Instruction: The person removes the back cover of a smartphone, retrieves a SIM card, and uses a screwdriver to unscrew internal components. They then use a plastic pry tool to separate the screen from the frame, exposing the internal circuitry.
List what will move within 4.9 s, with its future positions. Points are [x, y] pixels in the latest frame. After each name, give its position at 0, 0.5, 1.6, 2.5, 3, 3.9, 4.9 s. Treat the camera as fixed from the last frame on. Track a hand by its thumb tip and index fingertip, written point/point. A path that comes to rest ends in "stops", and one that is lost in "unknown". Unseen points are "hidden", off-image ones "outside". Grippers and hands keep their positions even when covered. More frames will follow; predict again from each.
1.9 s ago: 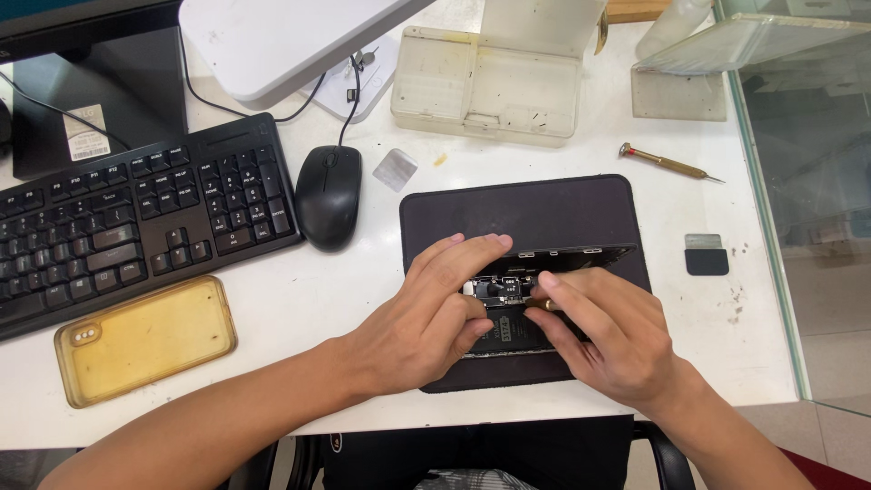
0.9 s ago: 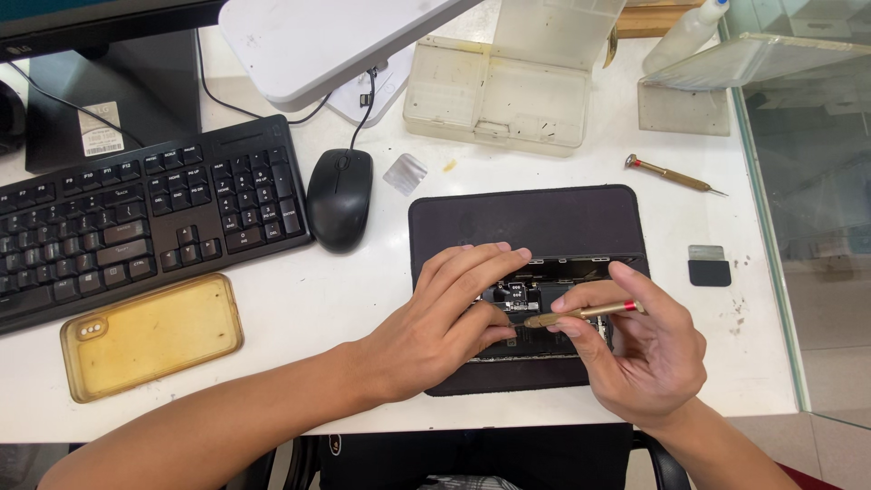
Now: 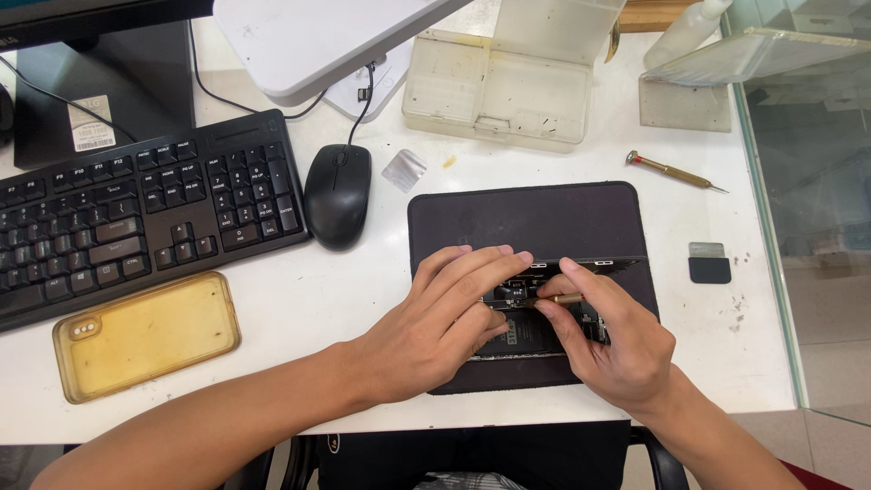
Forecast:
gold screwdriver with red band: [562, 298] [556, 307] [544, 311] [597, 313] [585, 317] [547, 326] [626, 345]
right hand: [541, 303]/[566, 264] [531, 310]/[553, 276] [528, 320]/[536, 276] [590, 318]/[643, 257] [576, 318]/[623, 261] [539, 328]/[542, 311] [591, 332]/[598, 317]

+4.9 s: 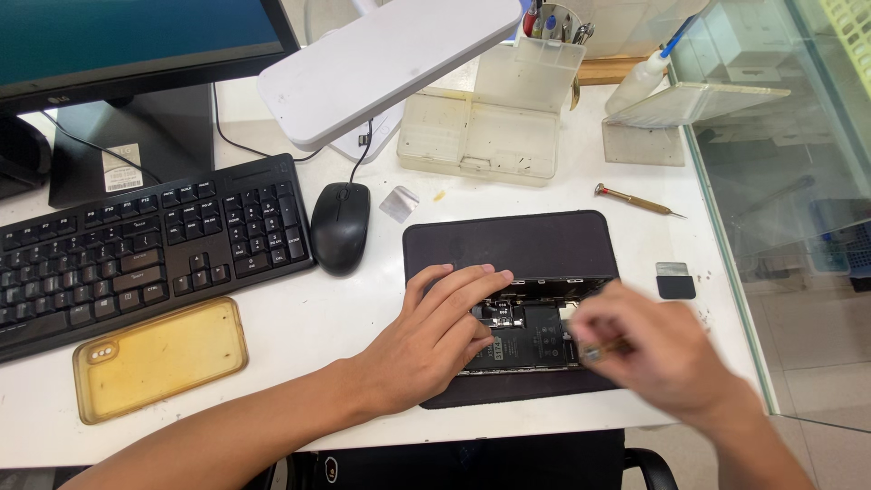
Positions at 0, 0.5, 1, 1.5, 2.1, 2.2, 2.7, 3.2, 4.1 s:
gold screwdriver with red band: [603, 348] [561, 140] [628, 246] [631, 295] [619, 301] [618, 303] [619, 302] [617, 304] [679, 338]
opened smartphone with hinged screen: [521, 328] [528, 333] [529, 334] [527, 340] [545, 339] [546, 338] [547, 339] [545, 339] [533, 330]
left hand: [490, 348]/[477, 342] [489, 350]/[482, 340] [489, 350]/[481, 340] [504, 263]/[494, 252] [544, 123]/[539, 123] [541, 123]/[538, 123] [540, 121]/[542, 117] [547, 135]/[577, 112] [490, 383]/[513, 299]
right hand: [573, 340]/[577, 324] [557, 147]/[563, 135] [593, 248]/[588, 236] [589, 297]/[583, 285] [603, 303]/[593, 290] [603, 305]/[594, 291] [601, 304]/[592, 291] [603, 305]/[594, 290] [744, 317]/[635, 299]

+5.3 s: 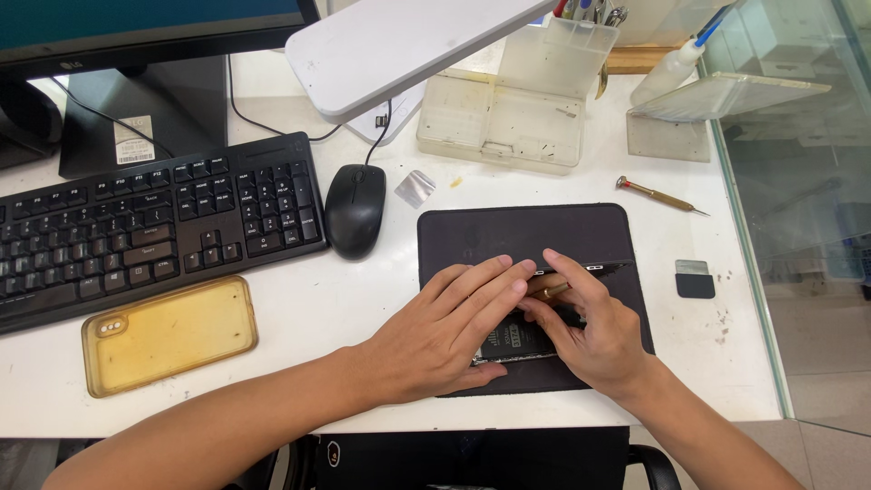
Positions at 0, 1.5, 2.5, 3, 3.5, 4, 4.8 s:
gold screwdriver with red band: [547, 290] [521, 305] [557, 314] [560, 318] [536, 309] [528, 308] [511, 314]
left hand: [497, 378]/[522, 283] [505, 387]/[515, 281] [495, 352]/[509, 300] [505, 336]/[492, 316] [497, 331]/[485, 318] [497, 331]/[482, 318] [492, 336]/[477, 321]
right hand: [529, 302]/[553, 256] [515, 321]/[518, 273] [548, 314]/[582, 278] [553, 320]/[593, 271] [520, 313]/[538, 275] [515, 311]/[532, 270] [520, 321]/[507, 282]

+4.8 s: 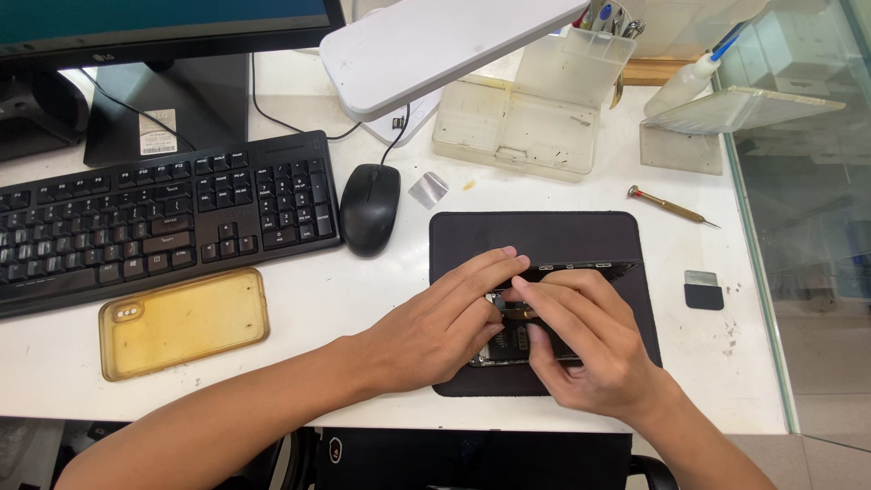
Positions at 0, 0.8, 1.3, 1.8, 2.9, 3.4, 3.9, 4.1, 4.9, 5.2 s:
gold screwdriver with red band: [521, 313] [521, 311] [525, 312] [584, 304] [545, 310] [530, 303] [527, 307] [527, 308] [511, 306] [501, 305]
opened smartphone with hinged screen: [520, 324] [522, 325] [520, 324] [537, 319] [526, 321] [522, 320] [519, 321] [520, 321] [511, 328] [508, 332]
left hand: [501, 335]/[487, 319] [501, 333]/[487, 322] [502, 335]/[488, 322] [505, 335]/[492, 318] [503, 330]/[490, 313] [503, 329]/[482, 318] [502, 330]/[486, 320] [501, 330]/[485, 317] [503, 331]/[484, 318] [490, 328]/[495, 301]
right hand: [530, 321]/[519, 281] [535, 322]/[519, 280] [520, 323]/[528, 273] [573, 312]/[617, 251] [528, 315]/[552, 275] [516, 311]/[532, 271] [511, 315]/[527, 275] [513, 317]/[529, 277] [503, 318]/[509, 280] [507, 315]/[493, 287]

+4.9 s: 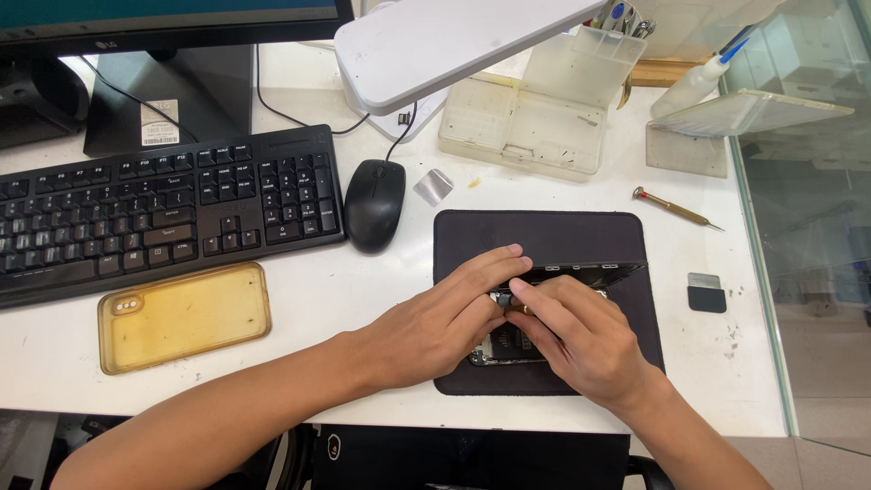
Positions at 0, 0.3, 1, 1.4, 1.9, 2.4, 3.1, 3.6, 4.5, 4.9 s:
gold screwdriver with red band: [517, 305] [508, 304] [511, 306] [516, 307] [510, 308] [584, 307] [567, 310] [520, 313] [487, 303] [507, 314]
opened smartphone with hinged screen: [517, 327] [514, 331] [522, 331] [526, 334] [522, 331] [540, 324] [539, 323] [525, 324] [500, 332] [515, 326]
left hand: [508, 330]/[490, 317] [495, 327]/[501, 299] [493, 339]/[495, 314] [500, 342]/[483, 325] [498, 339]/[499, 316] [498, 341]/[487, 325] [494, 340]/[483, 327] [491, 335]/[482, 324] [488, 336]/[494, 308] [488, 336]/[498, 308]
right hand: [509, 317]/[517, 279] [513, 314]/[501, 285] [512, 318]/[508, 287] [527, 328]/[513, 292] [511, 320]/[522, 284] [586, 308]/[631, 249] [564, 311]/[602, 257] [506, 318]/[522, 280] [499, 325]/[493, 296] [510, 322]/[510, 281]

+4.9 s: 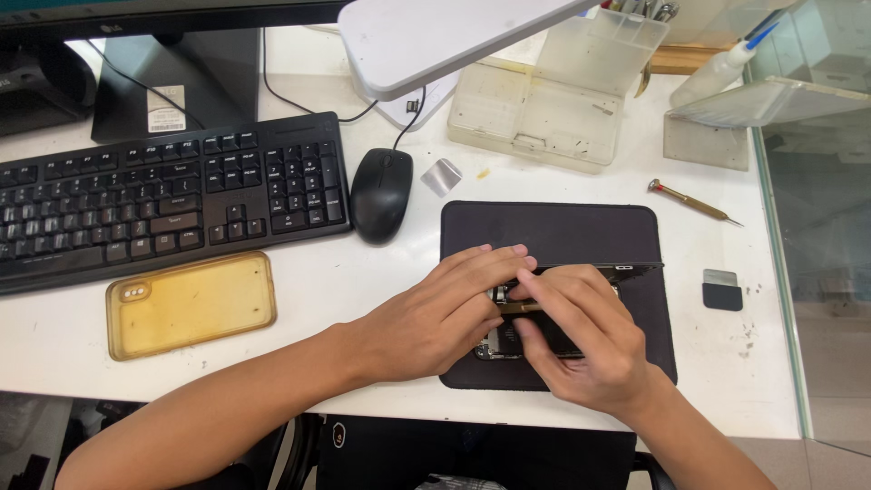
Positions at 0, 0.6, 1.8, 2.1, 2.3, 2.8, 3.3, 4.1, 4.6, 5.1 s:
gold screwdriver with red band: [520, 308] [523, 306] [589, 299] [577, 298] [588, 301] [554, 348] [633, 310] [628, 307] [630, 307] [641, 310]
opened smartphone with hinged screen: [528, 320] [537, 323] [557, 320] [552, 319] [552, 319] [535, 314] stops
left hand: [500, 330]/[511, 302] [505, 326]/[503, 312] [508, 330]/[492, 320] [508, 331]/[489, 321] [504, 329]/[487, 320] [504, 330]/[487, 321] [504, 332]/[484, 322] [503, 330]/[486, 321] [504, 330]/[485, 318] [506, 329]/[491, 315]
right hand: [522, 316]/[524, 274] [530, 315]/[530, 273] [612, 298]/[632, 246] [597, 301]/[615, 250] [620, 294]/[635, 245] [556, 324]/[538, 303] [555, 329]/[549, 313] [544, 330]/[551, 312] [549, 329]/[549, 313] [551, 325]/[545, 308]

